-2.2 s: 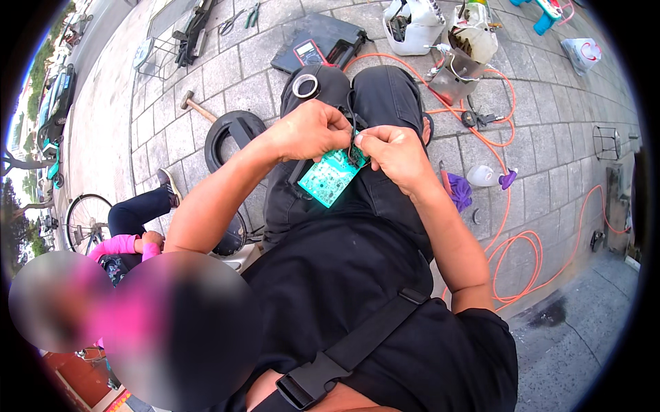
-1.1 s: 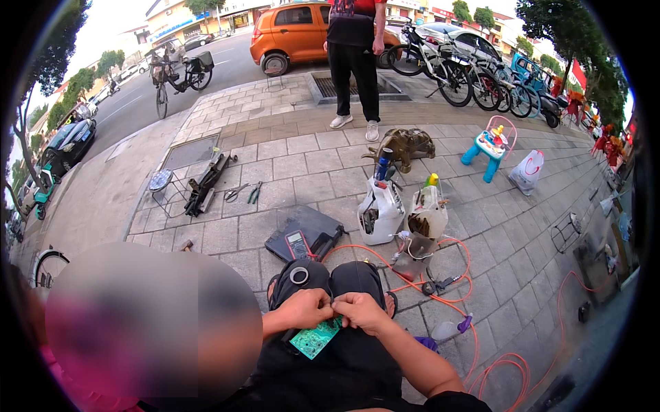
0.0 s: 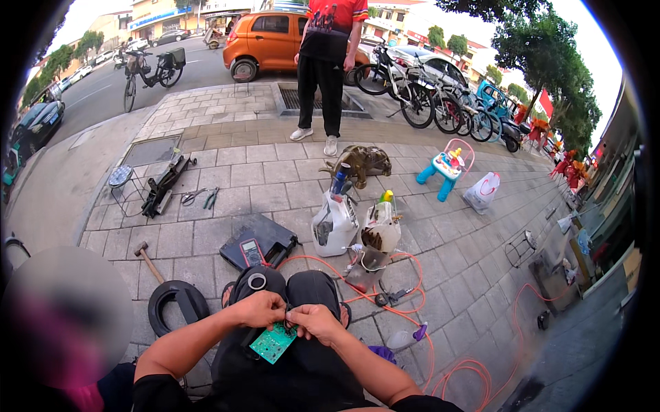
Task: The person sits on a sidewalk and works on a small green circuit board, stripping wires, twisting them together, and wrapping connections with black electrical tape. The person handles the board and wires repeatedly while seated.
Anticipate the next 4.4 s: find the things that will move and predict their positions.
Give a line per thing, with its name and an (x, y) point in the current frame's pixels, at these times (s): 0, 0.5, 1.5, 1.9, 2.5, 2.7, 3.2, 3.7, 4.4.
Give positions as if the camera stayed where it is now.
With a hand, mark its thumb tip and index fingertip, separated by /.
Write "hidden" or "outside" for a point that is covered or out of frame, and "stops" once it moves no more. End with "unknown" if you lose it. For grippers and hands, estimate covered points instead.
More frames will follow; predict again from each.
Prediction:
left hand: (288, 316)/(283, 317) (281, 314)/(280, 316) (285, 311)/(280, 313) (286, 335)/(286, 317) (291, 330)/(285, 319) (292, 330)/(286, 321) (294, 325)/(288, 318) (291, 327)/(286, 322) (282, 319)/(282, 314)

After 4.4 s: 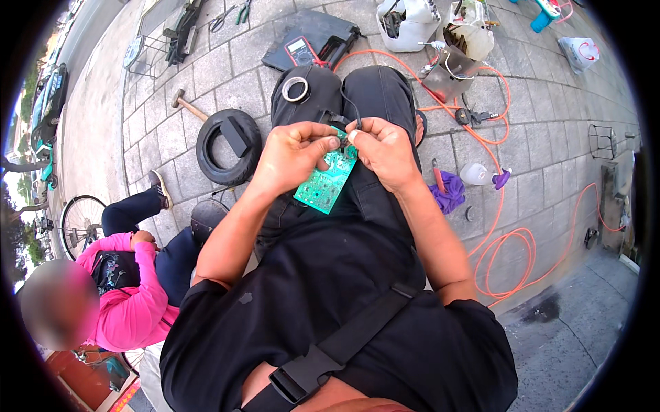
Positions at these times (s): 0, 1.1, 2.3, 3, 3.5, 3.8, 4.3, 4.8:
small black rubber cable grommet: (343, 141) hidden (338, 155) (331, 141) (343, 148) (344, 139) (351, 144) (353, 148)
left hand: (335, 142)/(336, 134) (334, 153)/(334, 138) (331, 158)/(337, 146) (329, 147)/(331, 140) (339, 154)/(343, 140) (351, 152)/(349, 159) (356, 157)/(347, 167) (345, 160)/(355, 146)
right hand: (352, 135)/(348, 129) (343, 157)/(348, 154) (344, 164)/(350, 165) (339, 173)/(350, 162) (350, 163)/(346, 169) (352, 156)/(342, 171) (360, 160)/(364, 180) (365, 157)/(375, 178)

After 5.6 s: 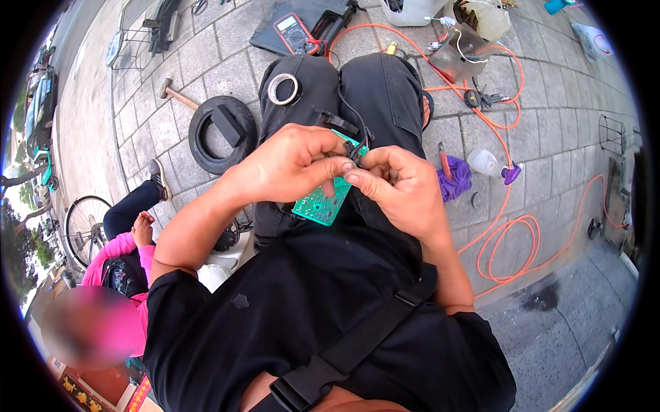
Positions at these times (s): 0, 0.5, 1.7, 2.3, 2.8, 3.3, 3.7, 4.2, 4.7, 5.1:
small black rubber cable grommet: (354, 153) (357, 157) (363, 162) (368, 148) (366, 153) (363, 151) (366, 155) (365, 159) (364, 159) (357, 152)
left hand: (346, 167)/(338, 172) (351, 175)/(344, 179) (356, 176)/(345, 180) (357, 160)/(345, 170) (355, 160)/(354, 176) (364, 169)/(358, 181) (356, 132)/(364, 160) (350, 153)/(359, 164) (352, 160)/(363, 169) (351, 157)/(356, 154)
right hand: (353, 178)/(363, 174) (365, 175)/(371, 166) (370, 176)/(374, 178) (377, 158)/(381, 165) (376, 156)/(376, 160) (372, 151)/(363, 149) (369, 136)/(360, 140) (374, 139)/(362, 140) (373, 140)/(358, 142) (371, 144)/(360, 144)

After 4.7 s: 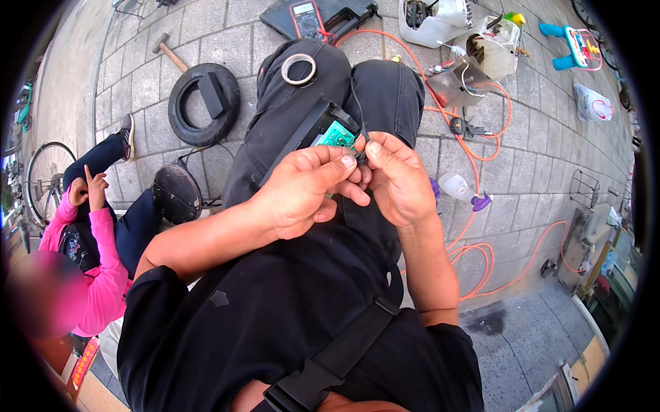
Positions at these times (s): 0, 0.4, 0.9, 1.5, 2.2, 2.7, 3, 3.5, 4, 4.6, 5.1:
green circuit board: (335, 138) (335, 138) (335, 138) (335, 138) (335, 138) (335, 138) (335, 138) (335, 138) (335, 138) (335, 138) (327, 158)
thin black cable: (360, 110) (363, 108) (359, 104) (352, 106) (355, 115) (351, 109) (349, 111) (344, 114) (364, 99) (359, 117) (366, 115)
small black rubber cable grommet: (361, 159) (355, 151) (368, 160) (339, 153) (338, 167) (331, 172) (328, 174) (322, 179) (296, 157) hidden hidden
left hand: (350, 157)/(358, 168) (350, 154)/(353, 152) (362, 148)/(358, 158) (355, 159)/(353, 166) (331, 183)/(338, 166) (345, 184)/(326, 165) (329, 190)/(321, 167) (313, 195)/(307, 169) (300, 165)/(297, 168) (306, 146)/(315, 155) (304, 135)/(314, 124)
right hand: (375, 142)/(359, 141) (371, 146)/(359, 143) (373, 143)/(357, 142) (364, 146)/(347, 148) (363, 150)/(358, 161) (356, 143)/(348, 162) (347, 144)/(342, 173) (339, 146)/(345, 171) (374, 123)/(368, 155) (355, 158)/(348, 159) (353, 152)/(359, 152)

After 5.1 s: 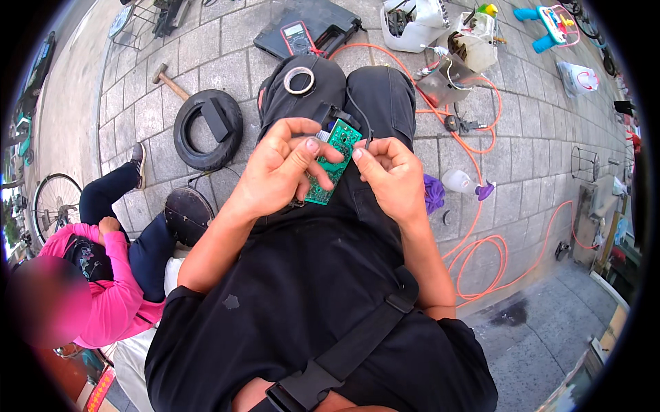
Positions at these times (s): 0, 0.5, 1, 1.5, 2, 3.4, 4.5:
green circuit board: (334, 160) (329, 163) (332, 191) (334, 204) stops
thin black cable: (364, 117) (352, 113) hidden hidden hidden hidden hidden
small black rubber cable grommet: hidden hidden hidden (336, 172) hidden (324, 189) (333, 188)
left hand: (312, 138)/(319, 130) (288, 124)/(294, 118) (323, 168)/(338, 158) (325, 176)/(340, 168) (319, 178)/(334, 162) (308, 197)/(317, 184) (326, 197)/(320, 180)
right hand: (357, 151)/(362, 152) (346, 149)/(352, 135) (361, 172)/(372, 152) (331, 185)/(338, 181) (320, 191)/(323, 178) (332, 197)/(326, 178) (343, 194)/(329, 179)

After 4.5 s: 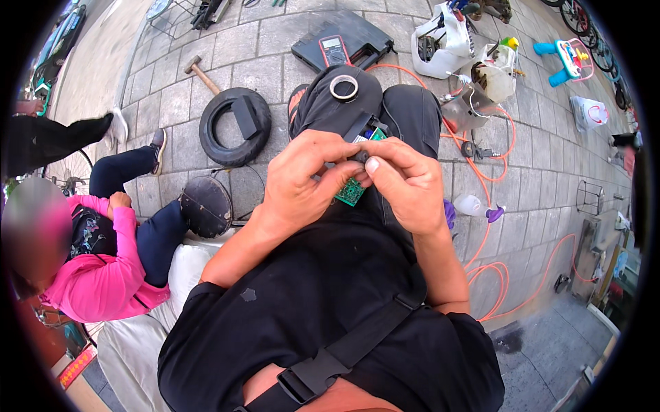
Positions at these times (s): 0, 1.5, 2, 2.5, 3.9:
thin black cable: hidden (398, 128) (398, 128) (398, 128) (404, 167)
small black rubber cable grommet: (362, 158) (371, 185) (377, 188) (381, 198) (393, 168)
left hand: (353, 168)/(351, 147) (365, 188)/(370, 185) (367, 190)/(369, 193) (370, 203)/(370, 201) (381, 171)/(388, 162)
right hand: (372, 163)/(359, 148) (372, 196)/(376, 175) (382, 196)/(382, 177) (387, 205)/(389, 191) (399, 181)/(399, 174)

